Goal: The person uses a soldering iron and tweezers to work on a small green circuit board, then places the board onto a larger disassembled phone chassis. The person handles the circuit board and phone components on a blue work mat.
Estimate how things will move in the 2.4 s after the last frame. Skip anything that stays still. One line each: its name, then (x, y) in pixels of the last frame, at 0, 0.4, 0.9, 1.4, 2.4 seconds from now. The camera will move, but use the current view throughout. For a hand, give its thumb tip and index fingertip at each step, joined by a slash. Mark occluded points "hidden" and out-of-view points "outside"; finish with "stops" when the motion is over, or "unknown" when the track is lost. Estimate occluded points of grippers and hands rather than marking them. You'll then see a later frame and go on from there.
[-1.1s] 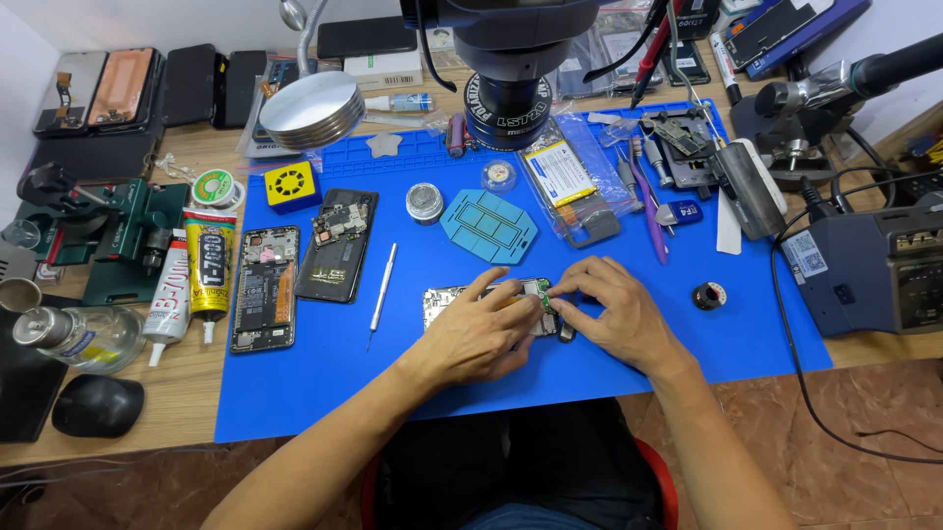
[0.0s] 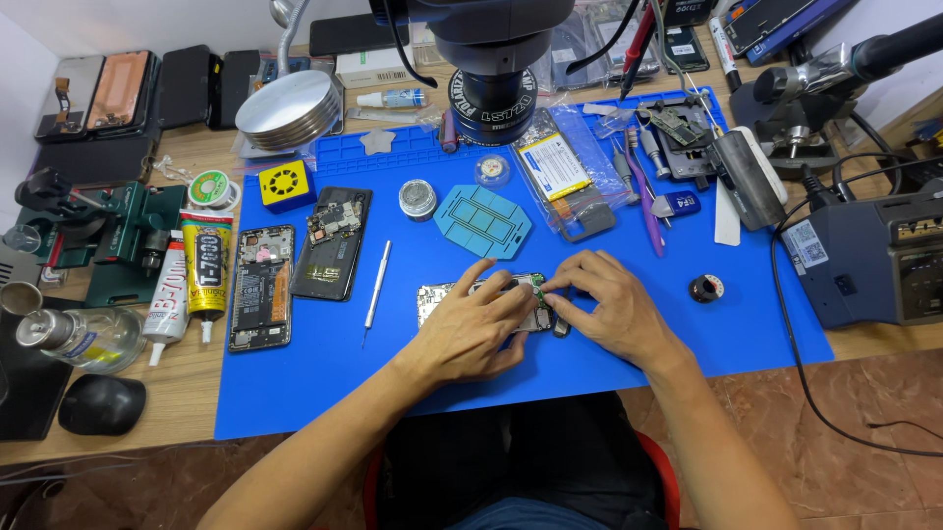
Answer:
left hand: (524, 334)/(527, 303) (525, 336)/(526, 304) (502, 294)/(497, 271) (510, 287)/(512, 271) (523, 283)/(523, 277)
right hand: (546, 295)/(548, 288) (545, 297)/(547, 288) (545, 297)/(545, 289) (542, 296)/(544, 287) (644, 223)/(641, 216)

